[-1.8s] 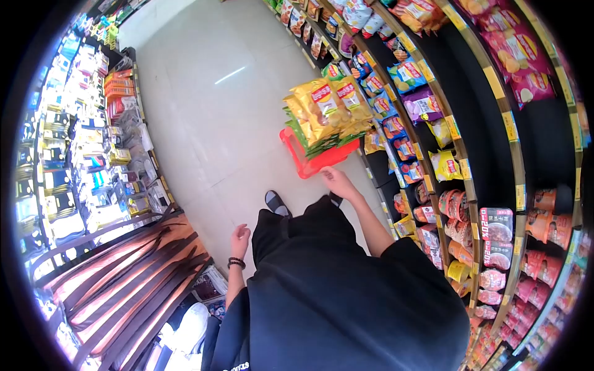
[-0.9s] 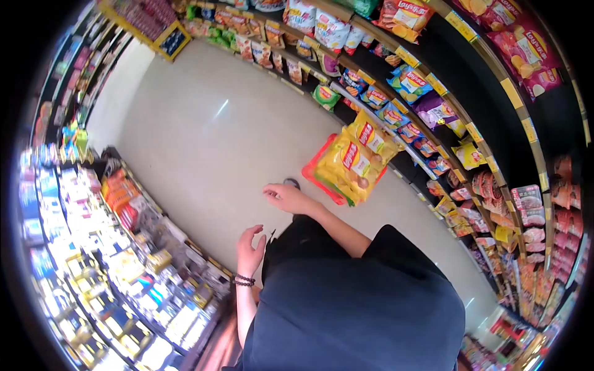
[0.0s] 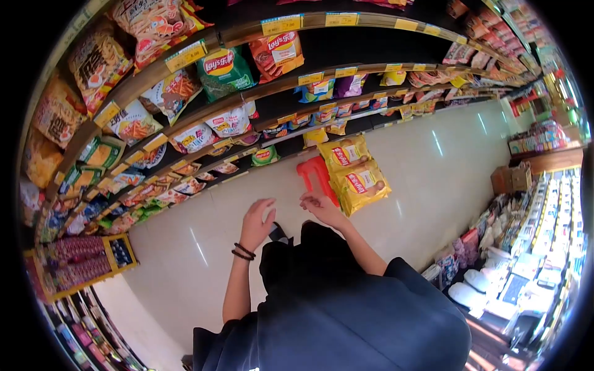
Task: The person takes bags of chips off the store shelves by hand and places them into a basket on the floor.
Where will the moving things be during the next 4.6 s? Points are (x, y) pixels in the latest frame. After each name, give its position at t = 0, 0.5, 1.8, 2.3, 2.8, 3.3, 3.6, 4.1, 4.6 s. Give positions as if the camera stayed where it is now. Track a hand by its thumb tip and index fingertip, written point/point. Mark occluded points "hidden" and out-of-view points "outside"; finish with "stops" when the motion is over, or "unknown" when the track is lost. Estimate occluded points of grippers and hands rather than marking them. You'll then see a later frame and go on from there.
orange-red Lay's chip bag: (277, 54) (277, 54) (301, 97) (310, 129) (349, 138) (352, 147) stops
left hand: (274, 210)/(273, 201) (264, 92)/(256, 73) (282, 116)/(287, 108) (295, 123)/(301, 116) (336, 138)/(337, 137) (341, 148)/(338, 148) (339, 149)/(336, 147) (338, 125)/(328, 116) (349, 140)/(347, 137)
right hand: (306, 203)/(302, 199) (290, 148)/(283, 148) (330, 107)/(329, 105) (339, 127)/(350, 122) (371, 124)/(373, 125) (371, 133)/(371, 135) (371, 137)/(370, 138) (387, 162)/(394, 160) unknown

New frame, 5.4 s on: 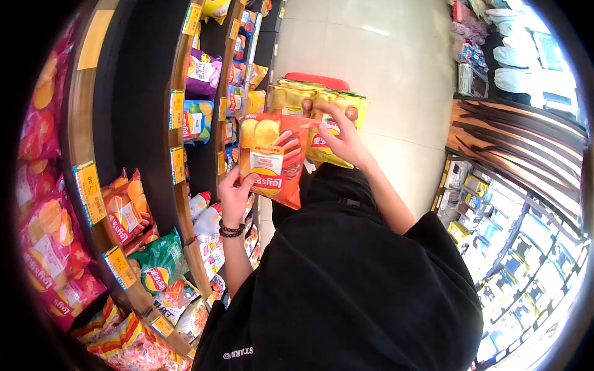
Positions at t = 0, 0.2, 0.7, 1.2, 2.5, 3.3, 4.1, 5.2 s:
orange-red Lay's chip bag: (271, 158) (279, 157) (207, 171) (155, 224) (148, 215) (146, 229) (144, 221) (144, 221)
left hand: (254, 173)/(248, 177) (255, 182)/(248, 171) (203, 215)/(155, 221) (165, 238)/(149, 239) (214, 267)/(203, 262) (221, 257)/(213, 251) (421, 206)/(421, 196) (440, 41)/(432, 34)
right hand: (320, 125)/(316, 109) (329, 128)/(307, 114) (234, 170)/(232, 155) (164, 225)/(160, 202) (147, 231)/(121, 209) (140, 241)/(129, 219) (460, 189)/(458, 182) (461, 31)/(454, 24)

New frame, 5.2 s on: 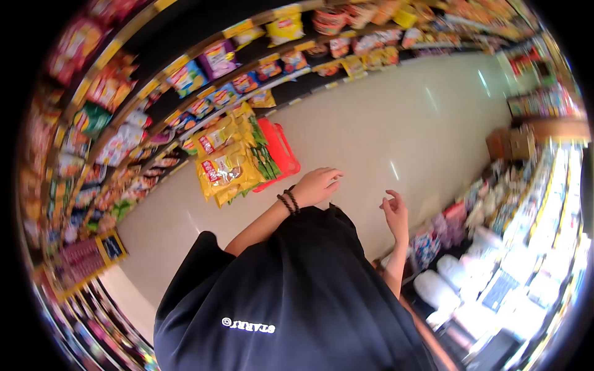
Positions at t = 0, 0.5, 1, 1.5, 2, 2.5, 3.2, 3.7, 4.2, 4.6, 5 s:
yellow Lay's chip bag: (226, 172) (226, 172) (226, 172) (226, 172) (220, 169) (221, 171) (197, 142) (124, 64) (135, 46) (115, 56) (115, 56)
left hand: (337, 184)/(339, 176) (311, 154)/(306, 149) (333, 137)/(326, 133) (250, 168)/(245, 169) (228, 188)/(228, 199) (236, 177)/(237, 187) (230, 162)/(225, 165) (177, 70)/(160, 65) (175, 26)/(165, 26) (175, 47)/(167, 46) (215, 144)/(208, 154)
right hand: (384, 200)/(386, 192) (368, 123)/(365, 117) (352, 89)/(346, 85) (300, 102)/(292, 102) (225, 150)/(219, 148) (227, 155)/(224, 151) (202, 135)/(196, 141) (156, 45)/(155, 44) (164, 22)/(165, 23) (159, 16)/(160, 13) (216, 125)/(211, 122)

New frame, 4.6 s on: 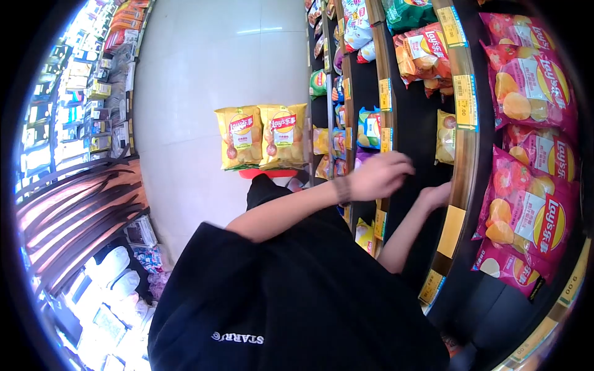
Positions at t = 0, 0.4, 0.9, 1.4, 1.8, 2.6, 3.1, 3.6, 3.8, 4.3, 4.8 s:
yellow Lay's chip bag: (283, 135) (285, 135) (293, 135) (354, 161) (424, 149) (439, 138) (439, 138) (439, 138) (439, 138) (439, 138) hidden
yellow Lay's chip bag: (240, 136) (240, 136) (240, 136) (240, 136) (240, 136) (240, 136) (242, 136) (255, 144) (278, 151) (377, 147) (434, 146)
left hand: (397, 177)/(407, 169) (273, 141)/(268, 128) (284, 146)/(275, 132) (325, 187)/(335, 158) (397, 187)/(418, 162) (301, 142)/(305, 129) (229, 146)/(222, 140) (236, 167)/(234, 153) (252, 175)/(249, 159) (335, 153)/(339, 132) (408, 167)/(431, 143)
right hand: (460, 173)/(464, 172) (299, 145)/(309, 136) (295, 147)/(303, 140) (360, 169)/(372, 153) (445, 159)/(450, 157) (351, 149)/(354, 145) (251, 152)/(263, 139) (262, 154)/(267, 144) (284, 165)/(289, 147) (372, 165)/(390, 154) (439, 157)/(444, 155)

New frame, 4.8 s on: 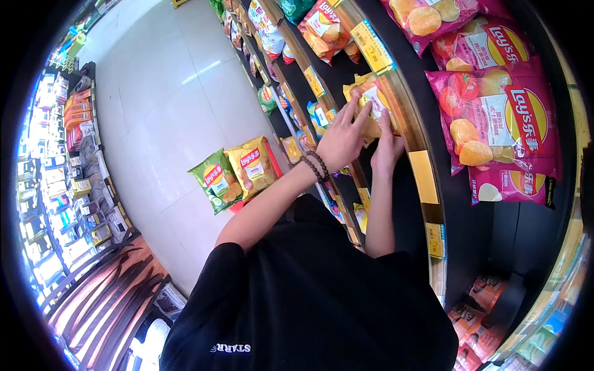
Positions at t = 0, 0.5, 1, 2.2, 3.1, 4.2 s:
yellow Lay's chip bag: (251, 166) (251, 166) (251, 166) (268, 174) (402, 177) (409, 160)
left hand: (359, 137)/(368, 104) (347, 140)/(351, 110) (250, 181)/(244, 169) (251, 183)/(251, 179) (390, 201)/(407, 185) (371, 135)/(367, 106)
right hand: (383, 112)/(390, 107) (374, 113)/(387, 108) (324, 153)/(324, 151) (278, 180)/(285, 166) (427, 189)/(431, 182) (378, 137)/(397, 125)

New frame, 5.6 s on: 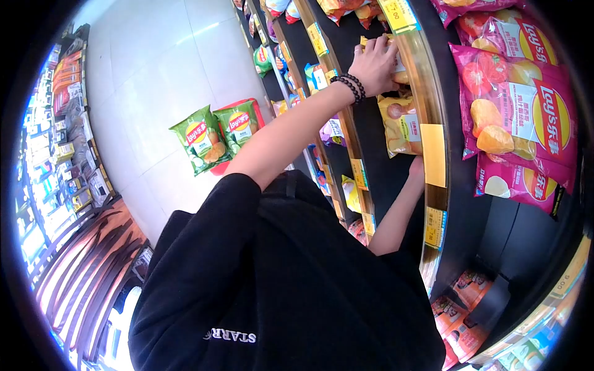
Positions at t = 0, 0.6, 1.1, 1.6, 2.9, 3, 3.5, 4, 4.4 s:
yellow Lay's chip bag: (394, 63) (383, 46) (375, 47) stops
green Lay's chip bag: (200, 140) (200, 140) (200, 140) (200, 140) (198, 140) (196, 140) (214, 144) (346, 187) (402, 195)
left hand: (396, 85)/(397, 44) (383, 70)/(384, 25) (373, 130)/(386, 104) (348, 152)/(360, 132) (193, 159)/(189, 154) (194, 161)/(189, 155) (198, 173)/(191, 157) (302, 193)/(310, 161) (378, 214)/(398, 209)

